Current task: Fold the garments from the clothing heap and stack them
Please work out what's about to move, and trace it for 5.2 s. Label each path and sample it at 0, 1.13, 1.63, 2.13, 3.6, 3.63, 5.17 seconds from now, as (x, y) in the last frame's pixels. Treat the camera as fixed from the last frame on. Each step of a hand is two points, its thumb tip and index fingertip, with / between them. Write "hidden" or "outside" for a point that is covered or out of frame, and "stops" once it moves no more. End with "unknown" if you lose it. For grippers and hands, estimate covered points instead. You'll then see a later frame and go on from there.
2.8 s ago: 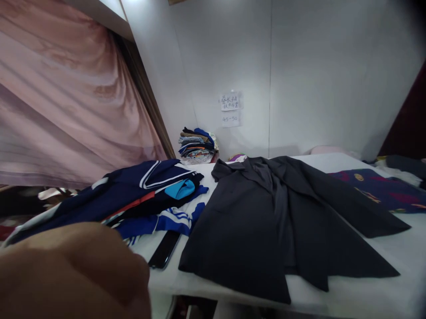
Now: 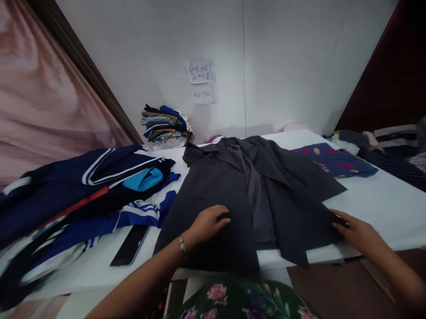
dark gray blazer: (248, 193) (246, 189) (249, 184) (252, 183) (249, 196) (249, 196) (242, 186)
left hand: (228, 220)/(230, 213) (222, 137)/(223, 138) unknown
right hand: (333, 221)/(326, 212) (240, 165)/(239, 167) (237, 185)/(239, 173) (238, 185)/(238, 174) (252, 250)/(248, 236) (252, 248)/(248, 235) (228, 196)/(224, 187)

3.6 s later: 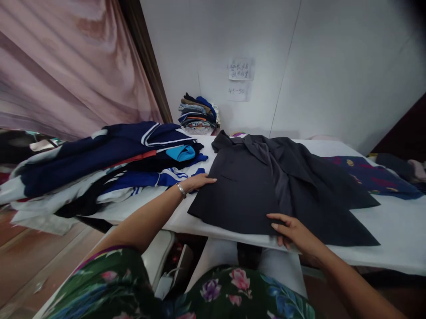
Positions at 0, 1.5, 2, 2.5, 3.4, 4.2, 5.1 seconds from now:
dark gray blazer: (273, 182) (262, 174) hidden hidden (262, 176) (262, 175) (277, 177)
left hand: (217, 180)/(213, 180) (218, 148)/(215, 153) unknown
right hand: (270, 223)/(264, 215) (251, 180)/(247, 172) (247, 163)/(248, 160) (244, 165)/(247, 160) (241, 164)/(244, 160) (253, 170)/(253, 164) (296, 238)/(286, 228)

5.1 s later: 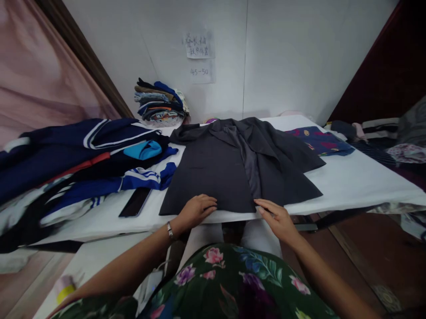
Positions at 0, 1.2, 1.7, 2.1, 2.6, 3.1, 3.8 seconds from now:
dark gray blazer: (241, 159) (239, 161) (235, 159) (233, 158) (233, 156) (231, 158) (237, 161)
left hand: (215, 206)/(217, 206) (220, 215)/(223, 206) (207, 217)/(220, 205) (212, 211)/(218, 205) (215, 219)/(220, 210) (212, 212)/(221, 205) (187, 188)/(185, 182)
right hand: (260, 210)/(253, 203) (239, 212)/(233, 214) (235, 148)/(232, 147) (223, 139)/(225, 138) (226, 136)/(229, 136) (216, 162)/(215, 156) (223, 191)/(220, 180)

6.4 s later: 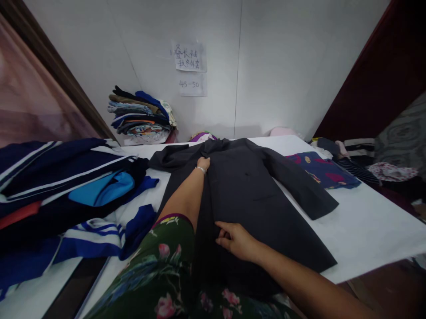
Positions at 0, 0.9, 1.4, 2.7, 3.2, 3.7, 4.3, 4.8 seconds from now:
dark gray blazer: (226, 191) (230, 200) (228, 203) (224, 214) (221, 194) (225, 183) (227, 182) (226, 186)
left hand: (210, 155)/(207, 155) (222, 220)/(219, 200) (220, 231)/(211, 212) (208, 219)/(207, 211) (211, 164)/(206, 164) (218, 161)/(220, 161) (221, 154)/(219, 153) (231, 164)/(226, 160)
right hand: (218, 242)/(212, 224) (309, 228)/(307, 220) (308, 236)/(309, 226) (231, 277)/(224, 247) (216, 230)/(214, 211) stops

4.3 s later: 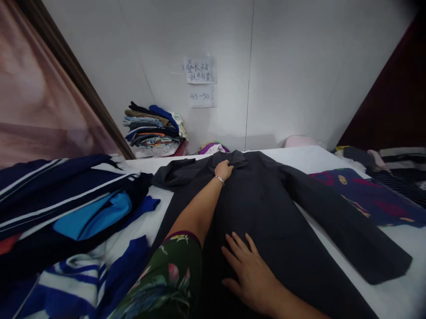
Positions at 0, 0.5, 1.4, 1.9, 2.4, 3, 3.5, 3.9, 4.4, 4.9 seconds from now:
dark gray blazer: (238, 211) (237, 218) (237, 218) (233, 214) (233, 222) (233, 239) (230, 255) (234, 239) (222, 255) (211, 238)
left hand: (232, 169)/(229, 167) (243, 182)/(238, 175) (246, 210)/(242, 196) (247, 210)/(242, 196) (248, 210)/(243, 196) (253, 201)/(249, 201) (276, 232)/(287, 253) (279, 174)/(281, 179) (227, 110)/(230, 111) unknown
right hand: (225, 283)/(220, 248) (226, 282)/(221, 248) (252, 260)/(245, 239) (371, 233)/(372, 231) unknown

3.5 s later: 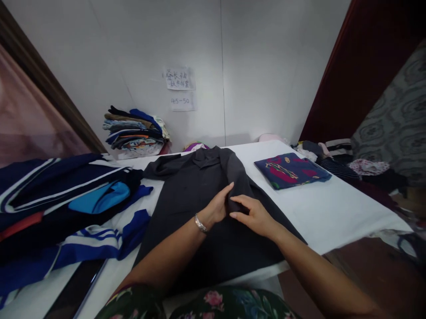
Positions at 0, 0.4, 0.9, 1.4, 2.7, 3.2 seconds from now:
dark gray blazer: (208, 202) (212, 200) (203, 203) (196, 202) (202, 198) (201, 197)
left hand: (234, 185)/(241, 196) (234, 152)/(234, 154) (200, 115)/(201, 116) unknown
right hand: (234, 212)/(230, 202) (281, 216)/(281, 210) (238, 232)/(235, 222) (228, 209)/(226, 198) (230, 163)/(235, 157) (223, 161)/(226, 156)

